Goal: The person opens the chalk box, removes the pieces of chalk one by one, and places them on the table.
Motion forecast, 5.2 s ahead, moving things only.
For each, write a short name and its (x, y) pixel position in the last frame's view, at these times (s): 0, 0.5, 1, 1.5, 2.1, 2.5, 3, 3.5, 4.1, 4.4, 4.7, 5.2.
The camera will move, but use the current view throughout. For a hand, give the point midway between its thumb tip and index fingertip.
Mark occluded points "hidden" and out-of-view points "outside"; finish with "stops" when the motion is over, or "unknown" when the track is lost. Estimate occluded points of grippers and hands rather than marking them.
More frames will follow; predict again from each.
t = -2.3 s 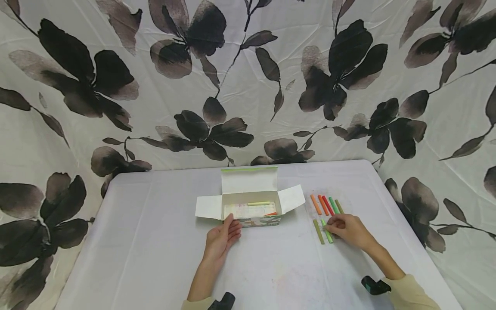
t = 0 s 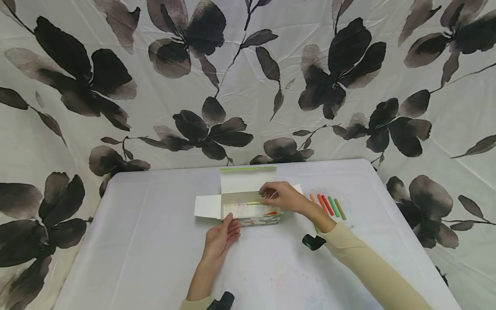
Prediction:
orange chalk stick: (270, 213) hidden hidden hidden hidden (259, 206) (273, 201) (292, 202) (313, 209) (322, 214) (329, 222) (333, 234)
right hand: (253, 198) (245, 212) (242, 216) (248, 215) (249, 214) (247, 204) (260, 194) (280, 192) (302, 199) (310, 203) (318, 210) (321, 221)

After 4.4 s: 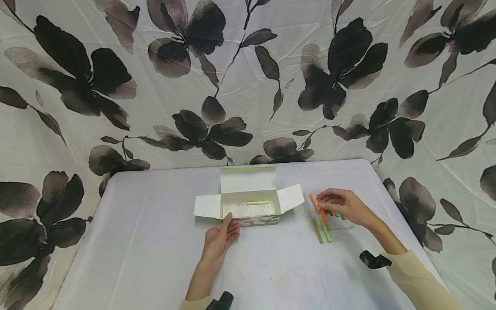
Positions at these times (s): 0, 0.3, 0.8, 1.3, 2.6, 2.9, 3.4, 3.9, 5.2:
orange chalk stick: (322, 212) (330, 220) (333, 232) stops
right hand: (310, 202) (318, 208) (321, 220) (320, 216) (285, 183) (270, 185) (250, 200) (242, 212) (249, 213)

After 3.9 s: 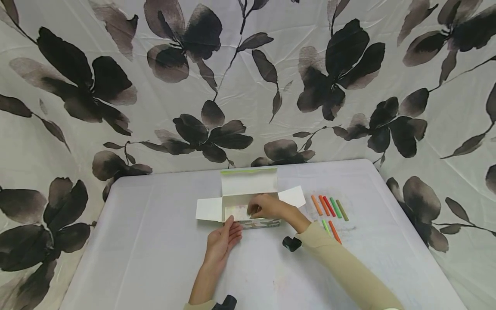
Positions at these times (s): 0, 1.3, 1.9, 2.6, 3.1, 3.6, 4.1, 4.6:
light green chalk stick: hidden hidden (270, 203) (292, 203) (313, 212) (324, 219) (334, 226) (340, 234)
right hand: (244, 214) (250, 216) (254, 196) (279, 193) (299, 201) (311, 207) (320, 215) (327, 222)

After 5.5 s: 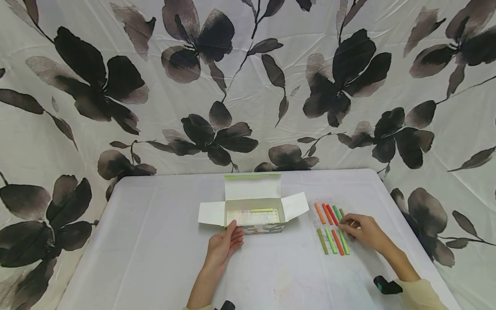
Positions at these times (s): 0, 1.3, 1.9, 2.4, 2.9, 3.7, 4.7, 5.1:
pale yellow chalk stick: (263, 210) (263, 210) (263, 210) (263, 210) (257, 211) hidden (260, 204) (272, 201)
right hand: (330, 224) (288, 191) (260, 201) (251, 210) (251, 212) (253, 212) (254, 205) (262, 201)

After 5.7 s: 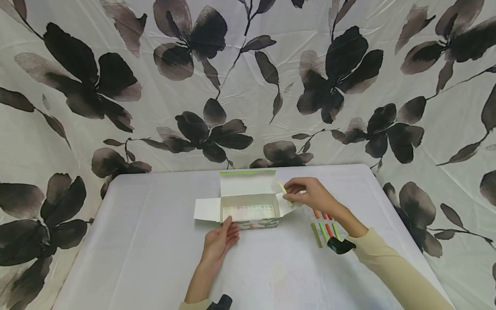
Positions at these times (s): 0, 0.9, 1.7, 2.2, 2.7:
pale yellow chalk stick: (286, 193) (321, 202) (341, 226) (343, 236) (343, 236)
right hand: (276, 194) (312, 200) (331, 223) (333, 233) (335, 224)

